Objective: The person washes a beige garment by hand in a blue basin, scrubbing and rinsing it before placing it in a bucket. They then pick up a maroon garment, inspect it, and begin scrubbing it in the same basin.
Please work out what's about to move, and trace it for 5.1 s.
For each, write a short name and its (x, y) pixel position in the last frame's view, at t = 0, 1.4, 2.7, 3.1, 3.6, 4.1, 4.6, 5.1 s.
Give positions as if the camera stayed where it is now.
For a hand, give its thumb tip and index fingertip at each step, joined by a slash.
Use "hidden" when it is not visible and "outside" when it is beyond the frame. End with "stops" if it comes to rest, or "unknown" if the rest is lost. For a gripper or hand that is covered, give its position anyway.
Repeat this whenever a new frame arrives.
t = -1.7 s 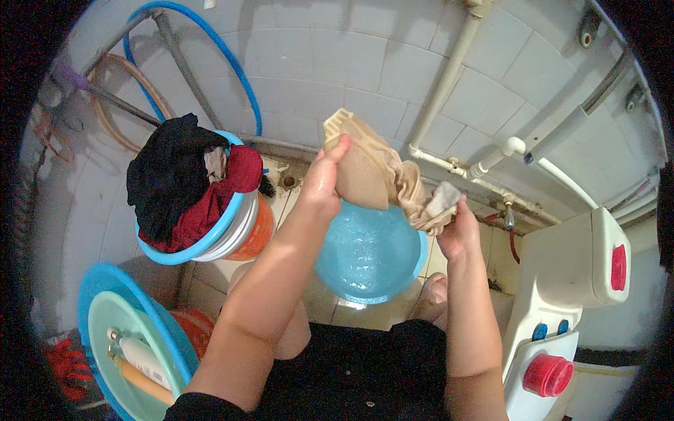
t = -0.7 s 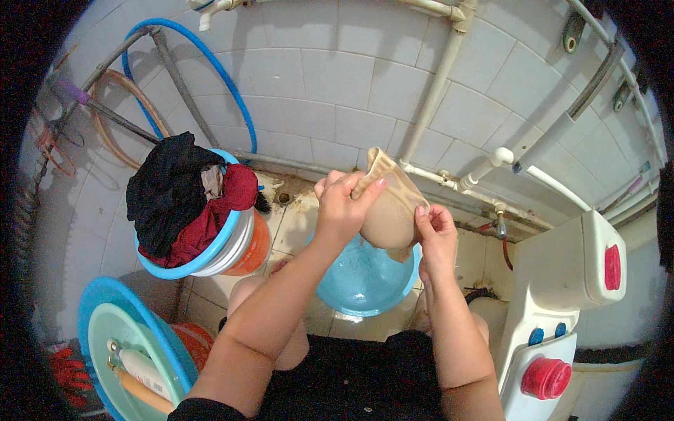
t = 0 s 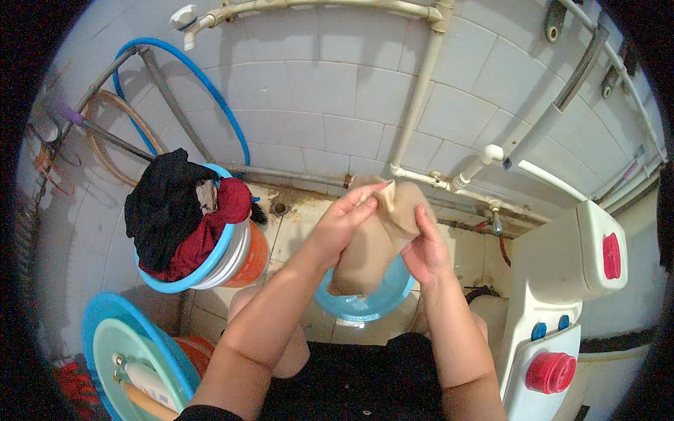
beige bra: (376, 234) (383, 225) (394, 263) (393, 253) (377, 241) (391, 242) (380, 229) (374, 239)
left hand: (373, 197)/(385, 187) (365, 203)/(366, 189) (377, 205)/(395, 220) (376, 198)/(392, 217) (348, 180)/(370, 187) (377, 216)/(390, 214) (354, 193)/(373, 197) (351, 208)/(360, 211)
right hand: (424, 206)/(399, 199) (407, 217)/(403, 209) (394, 201)/(396, 219) (408, 199)/(407, 203) (395, 220)/(382, 210) (429, 202)/(411, 203) (406, 215)/(403, 202) (391, 226)/(401, 216)

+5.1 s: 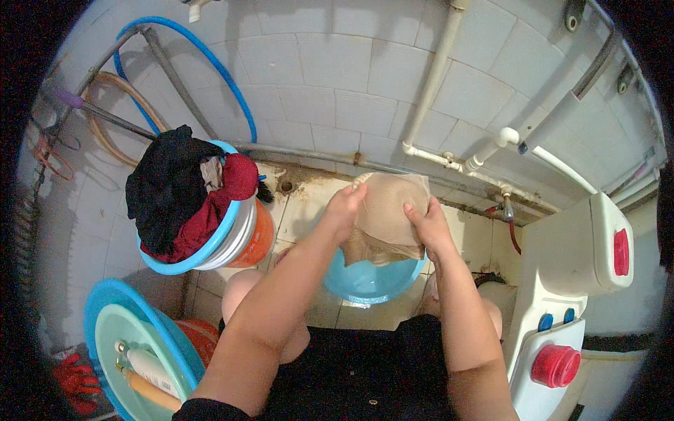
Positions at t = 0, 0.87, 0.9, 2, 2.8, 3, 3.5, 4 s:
beige bra: (386, 218) (368, 243) (367, 243) (398, 219) (393, 212) (392, 210) (389, 227) (402, 213)
left hand: (363, 185)/(372, 189) (365, 263)/(358, 239) (365, 263)/(358, 239) (377, 195)/(401, 202) (366, 178)/(383, 183) (365, 183)/(397, 200) (389, 180)/(397, 189) (391, 174)/(392, 182)
right hand: (405, 205)/(414, 195) (374, 269)/(374, 241) (375, 268)/(374, 241) (363, 266)/(374, 257) (411, 195)/(412, 195) (404, 203)/(418, 204) (406, 204)/(410, 216) (418, 190)/(395, 187)

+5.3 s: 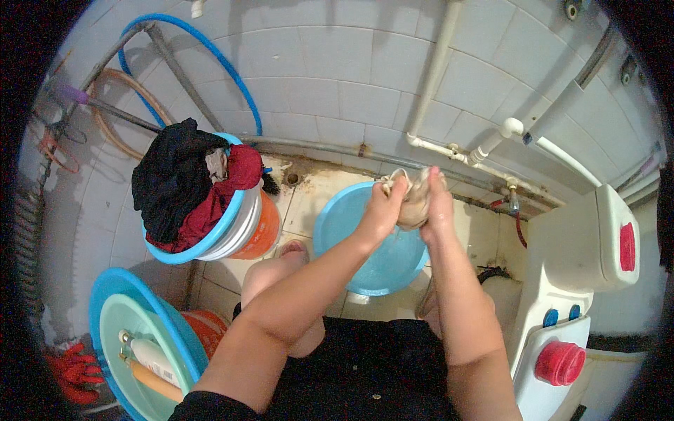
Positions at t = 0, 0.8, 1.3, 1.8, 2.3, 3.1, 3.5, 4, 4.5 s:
beige bra: (414, 201) (403, 206) (370, 207) (373, 222) (404, 207) (394, 214) (387, 190) (374, 198) (398, 197)
left hand: (402, 183)/(397, 190) (399, 180)/(395, 168) (363, 151)/(389, 166) (379, 155)/(388, 185) (378, 161)/(400, 170) (380, 171)/(400, 178) (356, 138)/(377, 142) (348, 136)/(376, 137) (374, 154)/(393, 160)
right hand: (436, 169)/(422, 170) (425, 170)/(421, 167) (416, 182)/(414, 168) (379, 251)/(392, 193) (431, 184)/(429, 169) (386, 187)/(401, 185) (409, 188)/(432, 174) (394, 191)/(389, 179) (444, 173)/(443, 181)

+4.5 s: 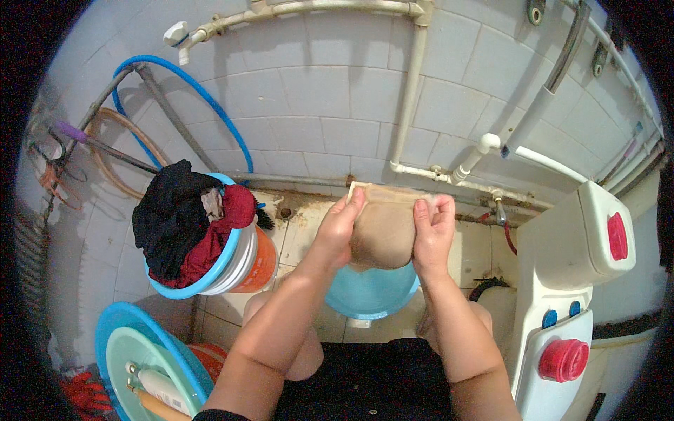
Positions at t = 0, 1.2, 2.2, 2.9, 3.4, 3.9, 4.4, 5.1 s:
beige bra: (383, 226) (363, 232) (373, 210) (408, 222) (384, 214) (389, 214) (374, 211) (393, 218)
left hand: (357, 188)/(376, 191) (323, 175)/(348, 181) (362, 200)/(385, 198) (393, 214)/(403, 212) (355, 188)/(374, 191) (368, 204)/(392, 202) (377, 193)/(390, 192) (366, 207)/(378, 209)
right hand: (424, 200)/(423, 207) (371, 255)/(367, 234) (353, 233)/(372, 234) (448, 177)/(414, 184) (416, 193)/(409, 183) (374, 210)/(390, 212) (391, 208)/(396, 190) (421, 191)/(421, 186)

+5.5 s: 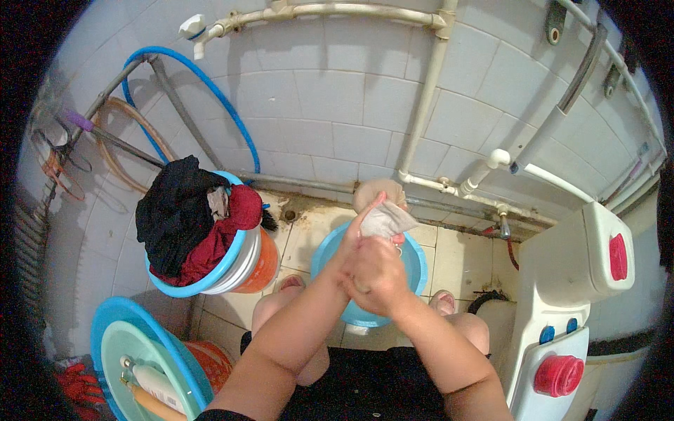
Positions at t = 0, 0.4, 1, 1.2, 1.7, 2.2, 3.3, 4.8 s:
beige bra: (384, 214) (374, 220) (395, 219) (390, 217) (378, 216) (393, 225) (396, 225) (381, 245)
left hand: (377, 193)/(399, 211) (374, 227)/(388, 223) (391, 212)/(400, 209) (410, 226)/(412, 215) (372, 195)/(392, 208) (386, 205)/(403, 205) (390, 208)/(381, 192) (373, 211)/(367, 210)
right hand: (346, 273)/(349, 267) (389, 217)/(393, 223) (421, 207)/(417, 204) (402, 220)/(400, 214) (352, 267)/(360, 274) (430, 200)/(424, 206) (420, 214)/(415, 204) (399, 222)/(396, 224)

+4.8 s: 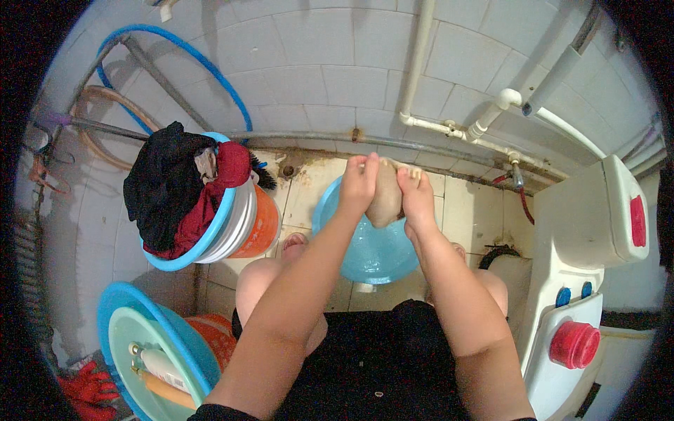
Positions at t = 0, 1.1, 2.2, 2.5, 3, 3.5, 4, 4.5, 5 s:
beige bra: (385, 195) (376, 236) (372, 236) (377, 237) (357, 238) (365, 237) (410, 192) (393, 198) (390, 193)
left hand: (374, 156)/(368, 157) (370, 249)/(363, 235) (367, 202)/(379, 203) (359, 228)/(354, 225) (356, 251)/(355, 241) (357, 217)/(371, 225) (393, 158)/(417, 160) (370, 162)/(395, 169) (356, 176)/(370, 180)
right hand: (403, 168)/(401, 170) (388, 244)/(389, 231) (376, 206)/(382, 210) (394, 226)/(403, 210) (375, 253)/(372, 240) (369, 243)/(363, 230) (428, 191)/(405, 187) (439, 184)/(402, 174) (428, 170)/(400, 165)

